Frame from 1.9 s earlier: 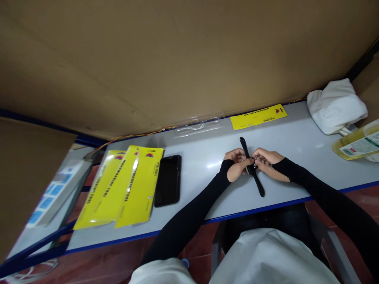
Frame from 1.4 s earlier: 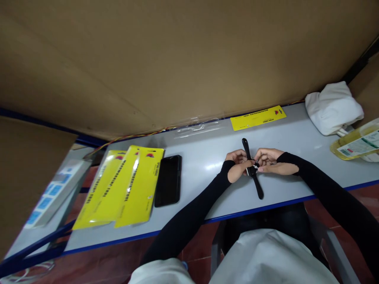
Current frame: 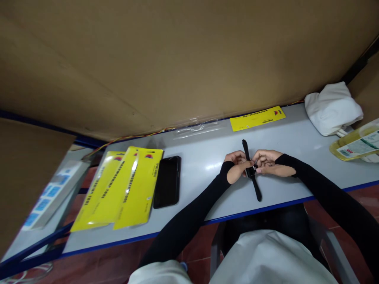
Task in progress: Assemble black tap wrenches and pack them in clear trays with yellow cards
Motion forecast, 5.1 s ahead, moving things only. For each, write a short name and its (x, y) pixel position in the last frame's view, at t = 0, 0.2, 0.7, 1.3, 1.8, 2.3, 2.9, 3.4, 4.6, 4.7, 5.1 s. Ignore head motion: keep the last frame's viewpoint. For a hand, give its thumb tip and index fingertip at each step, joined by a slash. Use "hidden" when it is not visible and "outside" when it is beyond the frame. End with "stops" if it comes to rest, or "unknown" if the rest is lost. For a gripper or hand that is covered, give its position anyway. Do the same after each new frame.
black two-handled tap wrench: (251, 170) (251, 171) (250, 168) (251, 170) (251, 171) (251, 172) (251, 172) (254, 161) (259, 150) stops
clear plastic tray: (198, 129) (198, 129) (198, 129) (198, 129) (198, 129) (198, 129) (198, 129) (198, 129) (214, 141) (219, 146) (225, 151)
left hand: (258, 164)/(248, 163) (258, 164)/(248, 163) (256, 160)/(245, 160) (258, 161)/(245, 162) (258, 161)/(247, 163) (260, 165)/(251, 163) (261, 165)/(250, 164) (255, 152)/(248, 155) (229, 147)/(229, 145) (229, 146)/(229, 142) (224, 152)/(222, 146)
right hand: (255, 172)/(254, 165) (255, 175)/(255, 164) (249, 166)/(254, 162) (253, 171)/(255, 164) (253, 168)/(257, 165) (255, 172)/(257, 165) (254, 173)/(257, 164) (253, 161)/(254, 154) (259, 150)/(260, 145) (260, 149)/(261, 144) (258, 152)/(259, 147)

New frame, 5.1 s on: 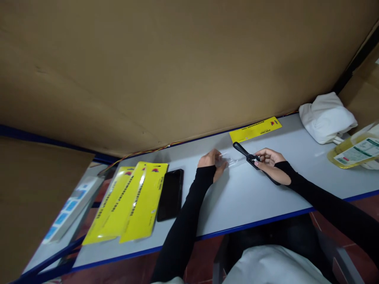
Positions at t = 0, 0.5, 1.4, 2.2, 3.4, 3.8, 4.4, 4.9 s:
black two-handled tap wrench: (254, 162) (255, 155) (251, 162) (246, 168) (242, 175) (244, 181) (245, 187) (245, 190)
clear plastic tray: (224, 163) (230, 181) (250, 177) (246, 173) (239, 177) (242, 181) (247, 188) (246, 191)
yellow backing card: (255, 130) (255, 130) (255, 130) (255, 130) (262, 124) (292, 108) (290, 118) (285, 127)
left hand: (224, 164)/(221, 158) (236, 166)/(226, 166) (249, 167)/(235, 155) (245, 164)/(239, 161) (249, 169)/(241, 165) (254, 177)/(246, 170) (255, 187)/(251, 178) (256, 192)/(253, 183)
right hand: (253, 163)/(255, 157) (257, 159)/(257, 153) (254, 165)/(250, 161) (245, 175)/(242, 170) (276, 111)/(283, 112) (320, 88)/(317, 91) (315, 92)/(316, 97) (297, 98)/(307, 101)

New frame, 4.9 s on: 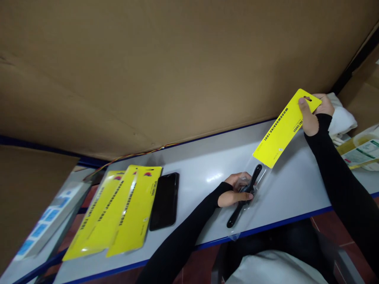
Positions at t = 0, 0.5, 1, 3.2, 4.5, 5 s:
left hand: (257, 197)/(253, 187) (257, 197)/(253, 186) (257, 197)/(253, 185) (256, 198)/(256, 187) (256, 197)/(249, 161) unknown
right hand: (299, 98)/(309, 101) (301, 97)/(313, 101) (293, 104)/(304, 105) (294, 109)/(309, 107) stops

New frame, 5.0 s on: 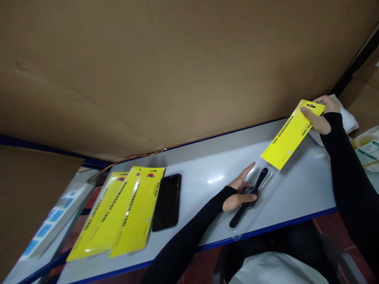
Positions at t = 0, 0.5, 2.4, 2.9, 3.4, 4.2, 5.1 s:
black two-handled tap wrench: (250, 196) (250, 196) (250, 197) (247, 199) (244, 191) hidden hidden
clear plastic tray: (251, 198) (251, 198) (248, 201) (247, 203) (244, 192) hidden hidden
yellow backing card: (293, 134) (290, 135) (280, 141) (257, 164) (249, 172) (252, 145) (249, 150)
right hand: (296, 112)/(311, 107) (293, 110)/(308, 109) (288, 111)/(297, 112) (256, 135)/(266, 136) (250, 141)/(260, 144) (275, 119)/(276, 128) (268, 129)/(269, 133)

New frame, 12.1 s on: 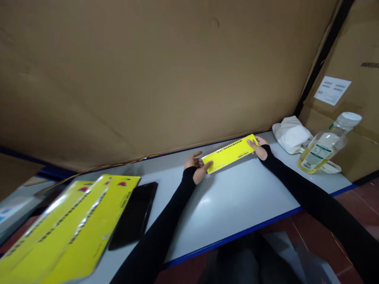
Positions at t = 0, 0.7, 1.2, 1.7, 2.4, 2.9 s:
black two-handled tap wrench: hidden hidden (245, 204) (208, 165) (220, 164) hidden
clear plastic tray: hidden hidden (239, 215) (205, 168) (220, 166) (221, 151)
yellow backing card: (230, 154) (243, 180) (268, 149) (255, 143) (245, 147) (252, 146)
right hand: (245, 139)/(250, 138) (244, 148)/(245, 145) (276, 122)/(280, 125) (273, 131)/(275, 127) (255, 136)/(256, 135) unknown

